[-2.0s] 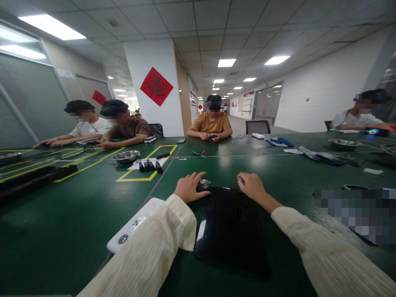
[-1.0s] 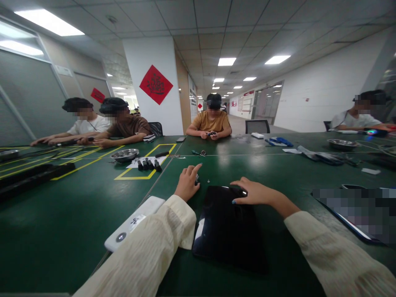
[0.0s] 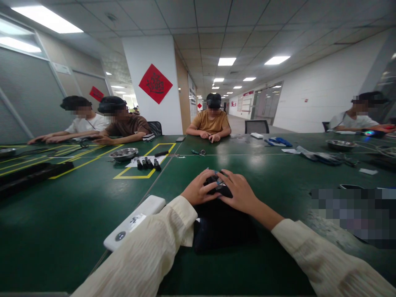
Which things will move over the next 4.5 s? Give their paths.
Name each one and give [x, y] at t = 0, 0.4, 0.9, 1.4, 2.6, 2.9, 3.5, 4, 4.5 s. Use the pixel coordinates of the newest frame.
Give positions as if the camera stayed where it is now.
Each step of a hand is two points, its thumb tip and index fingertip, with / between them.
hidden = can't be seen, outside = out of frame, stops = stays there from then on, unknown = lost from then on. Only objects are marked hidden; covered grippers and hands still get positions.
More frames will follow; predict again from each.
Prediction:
glossy black stand base plate: [224, 221] [224, 222] [224, 217] [224, 218] [220, 194] [220, 184] [216, 184] stops
black stand neck with metal hinge: [216, 184] [222, 189] [235, 173] [231, 182] [229, 184] [238, 184] [231, 188] [227, 184] [227, 185]
left hand: [217, 195]/[219, 184] [222, 202]/[223, 183] [207, 182]/[212, 179] [210, 183]/[213, 183] [185, 166]/[179, 168] [198, 172]/[194, 171] [205, 176]/[202, 173] [206, 176]/[203, 175] [208, 176]/[205, 188]
right hand: [222, 194]/[217, 173] [225, 192]/[220, 177] [229, 173]/[238, 160] [226, 189]/[226, 174] [239, 177]/[243, 163] [236, 180]/[232, 170] [229, 188]/[227, 177] stops

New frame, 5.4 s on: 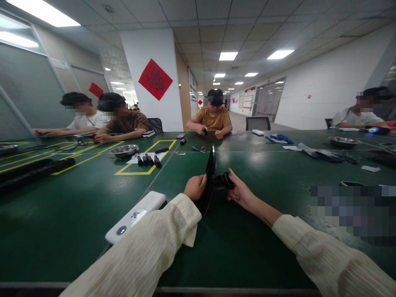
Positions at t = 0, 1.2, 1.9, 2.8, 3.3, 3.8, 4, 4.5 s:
left hand: [207, 176]/[207, 187] [209, 179]/[211, 178] [210, 179]/[209, 184] [209, 179]/[210, 181] [210, 180]/[209, 184] [210, 180]/[209, 188] stops

